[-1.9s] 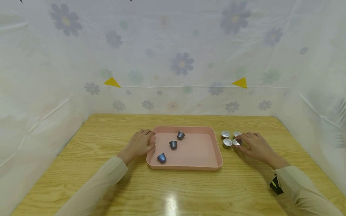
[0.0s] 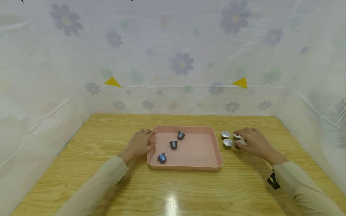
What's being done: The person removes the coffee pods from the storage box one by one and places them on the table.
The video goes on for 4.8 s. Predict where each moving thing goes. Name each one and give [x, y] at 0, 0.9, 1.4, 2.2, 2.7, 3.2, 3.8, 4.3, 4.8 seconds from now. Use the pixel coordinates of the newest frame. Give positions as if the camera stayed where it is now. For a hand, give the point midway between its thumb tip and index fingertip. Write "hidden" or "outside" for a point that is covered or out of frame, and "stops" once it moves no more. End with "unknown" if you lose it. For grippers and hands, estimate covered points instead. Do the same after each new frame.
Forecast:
right hand: [237, 139] [215, 136] [205, 135] [193, 132] [187, 132] [183, 133] [181, 136] stops

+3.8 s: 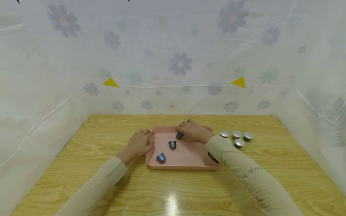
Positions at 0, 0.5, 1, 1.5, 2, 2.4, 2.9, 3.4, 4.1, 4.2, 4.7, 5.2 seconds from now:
dark coffee pod with silver lid: [180, 136] [179, 136] [179, 136] [179, 136] [180, 137] [180, 136] [182, 134] [186, 133] [194, 134] [196, 134] [205, 135] [214, 135]
right hand: [180, 136] [181, 136] [181, 136] [181, 137] [181, 137] [181, 137] [182, 136] [186, 134] [195, 135] [196, 135] [204, 136] [212, 136]

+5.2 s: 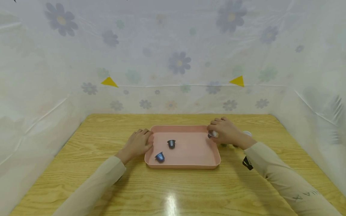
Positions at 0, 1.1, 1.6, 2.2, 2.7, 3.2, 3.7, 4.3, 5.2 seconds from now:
dark coffee pod with silver lid: [213, 134] [236, 136] [246, 137] [250, 141] [250, 144] stops
right hand: [211, 135] [233, 137] [243, 138] [249, 143] [249, 145] [248, 144] [248, 143] [239, 140] [223, 140]

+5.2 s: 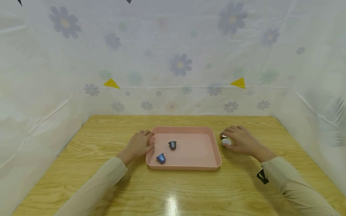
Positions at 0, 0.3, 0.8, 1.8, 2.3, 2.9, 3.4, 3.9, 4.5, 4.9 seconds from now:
right hand: [224, 141] [217, 141] [206, 142] [188, 140] [180, 141] [175, 144] [173, 146] [173, 147] stops

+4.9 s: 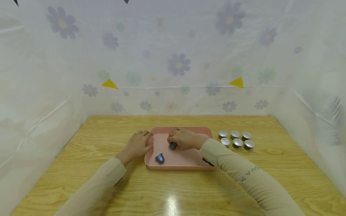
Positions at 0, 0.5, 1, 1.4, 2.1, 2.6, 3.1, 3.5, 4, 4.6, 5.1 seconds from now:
dark coffee pod with silver lid: [174, 145] [175, 143] [178, 141] [184, 139] [195, 138] [204, 138] [212, 138] [219, 139] [225, 145] [228, 151] [228, 153]
right hand: [174, 147] [177, 146] [179, 143] [183, 141] [194, 140] [203, 140] [210, 140] [217, 141] [224, 147] [226, 153] [227, 155]

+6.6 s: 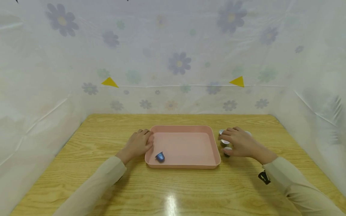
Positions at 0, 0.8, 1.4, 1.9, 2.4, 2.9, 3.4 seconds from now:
right hand: [222, 145] [205, 146] [192, 150] [182, 154] [173, 154] [165, 155] [162, 158]

